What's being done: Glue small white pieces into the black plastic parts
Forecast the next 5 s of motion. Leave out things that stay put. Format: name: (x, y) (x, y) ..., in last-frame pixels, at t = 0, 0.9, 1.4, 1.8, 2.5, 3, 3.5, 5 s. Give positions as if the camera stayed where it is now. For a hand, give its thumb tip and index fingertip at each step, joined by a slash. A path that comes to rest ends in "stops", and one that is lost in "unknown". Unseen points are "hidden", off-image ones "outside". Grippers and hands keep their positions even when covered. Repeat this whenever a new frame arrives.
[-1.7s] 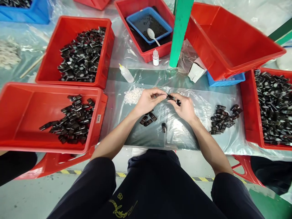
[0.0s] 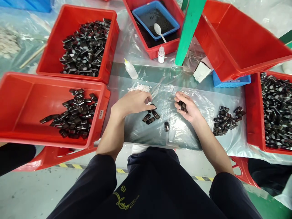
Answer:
handful of black plastic parts: (182, 106) (180, 100) (183, 101) (185, 100) (179, 99) (180, 99) (184, 95) (178, 100)
black plastic part: (152, 108) (162, 95) (170, 90) (170, 91) (171, 95) (171, 96) (177, 91) (171, 97)
left hand: (155, 108)/(150, 104) (168, 96)/(165, 95) (173, 92)/(165, 91) (171, 93)/(166, 86) (171, 98)/(173, 94) (172, 99)/(174, 95) (171, 96)/(172, 90) (169, 94)/(169, 95)
right hand: (173, 92)/(178, 96) (170, 97)/(172, 99) (176, 92)/(175, 94) (174, 94)/(172, 88) (170, 98)/(170, 95) (169, 97)/(170, 96) (175, 93)/(175, 90) (170, 99)/(169, 96)

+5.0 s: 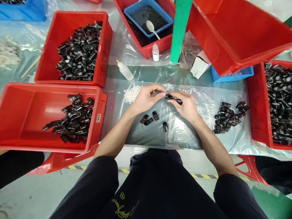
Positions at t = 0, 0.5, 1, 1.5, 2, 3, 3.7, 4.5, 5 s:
handful of black plastic parts: (175, 99) (174, 100) (176, 97) (178, 99) (203, 82) (178, 95) stops
left hand: (165, 94)/(166, 95) (169, 95)/(168, 95) (168, 94)/(170, 88) (168, 102)/(172, 91) (174, 94)/(175, 92) (168, 91)/(166, 92) (167, 96)/(168, 98) (171, 102)/(173, 90) (170, 100)/(171, 90)
right hand: (166, 99)/(166, 95) (167, 100)/(165, 95) (166, 98)/(167, 97) (169, 100)/(169, 99) (200, 76)/(195, 81) (169, 95)/(171, 93) (168, 97)/(169, 95) (167, 96)/(171, 98) (166, 97)/(170, 100)

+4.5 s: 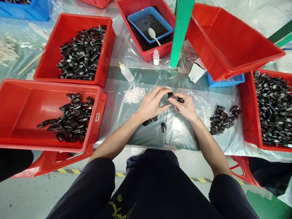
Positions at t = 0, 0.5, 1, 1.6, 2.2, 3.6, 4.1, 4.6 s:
handful of black plastic parts: (176, 99) (175, 100) (176, 100) (176, 98) (175, 107) (128, 104) hidden hidden
left hand: (170, 104)/(172, 92) (169, 102)/(170, 93) (170, 102)/(171, 92) (171, 104)/(173, 88) (166, 92)/(164, 86) (169, 96)/(170, 91) unknown
right hand: (166, 98)/(170, 100) (165, 99)/(169, 102) (166, 99)/(168, 100) (166, 99)/(169, 100) (171, 88)/(166, 97) (108, 90)/(122, 90) (17, 99)/(44, 101) (108, 102)/(120, 105)

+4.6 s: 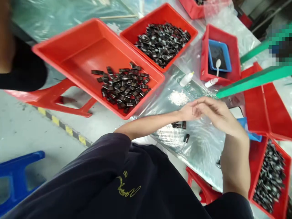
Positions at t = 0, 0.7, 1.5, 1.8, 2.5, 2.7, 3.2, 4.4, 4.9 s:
pair of black plastic parts: (181, 125) (181, 125) (178, 128) (176, 127) (209, 118) (208, 117) (234, 118) (236, 119) (233, 119)
right hand: (196, 105)/(188, 108) (184, 128)/(182, 122) (182, 131)/(176, 124) (179, 129)/(175, 124) (204, 118)/(201, 114) (202, 118)/(202, 112) (231, 118)/(230, 113) (232, 118)/(231, 114) (230, 119)/(227, 114)

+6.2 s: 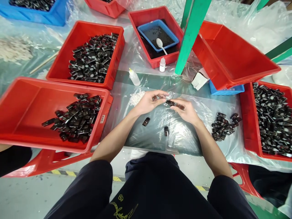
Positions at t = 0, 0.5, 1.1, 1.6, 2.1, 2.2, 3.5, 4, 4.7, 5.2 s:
pair of black plastic parts: (172, 103) (171, 102) (178, 96) (174, 100) (175, 101) (175, 100) (171, 105) (174, 99) (179, 106) (189, 103)
left hand: (168, 100)/(168, 96) (168, 99)/(167, 96) (163, 103)/(165, 104) (165, 99)/(166, 100) (164, 101)/(165, 102) (163, 102)/(164, 103) (165, 104)/(166, 106) (170, 102)/(169, 97) (171, 106)/(167, 101) (147, 119)/(146, 117)
right hand: (168, 106)/(166, 102) (169, 106)/(167, 101) (174, 99)/(174, 94) (171, 102)/(169, 98) (172, 102)/(170, 98) (171, 102)/(170, 98) (169, 106)/(165, 103) (170, 101)/(168, 97) (174, 93)/(176, 104) (183, 85)/(188, 100)

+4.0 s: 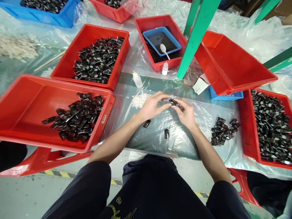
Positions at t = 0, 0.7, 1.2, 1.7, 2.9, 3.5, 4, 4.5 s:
black plastic part: (167, 133) (167, 133) (167, 133) (167, 132) (168, 100) (172, 103) (175, 103) (176, 101)
black plastic part: (146, 123) (146, 123) (148, 122) (163, 133) (162, 102) (161, 100) (161, 101) hidden
pair of black plastic parts: (175, 103) (180, 109) (189, 107) (191, 108) (181, 109) (183, 109) (182, 109) (184, 108)
left hand: (171, 105)/(170, 100) (172, 109)/(169, 104) (148, 122)/(147, 120) (168, 136)/(169, 128) (175, 101)/(173, 101) (175, 100)/(172, 99) (172, 104)/(170, 100) (164, 105)/(165, 107)
right hand: (171, 105)/(169, 101) (175, 97)/(177, 108) (185, 90)/(189, 104) (190, 88)/(191, 103) (173, 105)/(172, 106) (173, 103)/(170, 107) (172, 104)/(172, 103) (173, 104)/(173, 102)

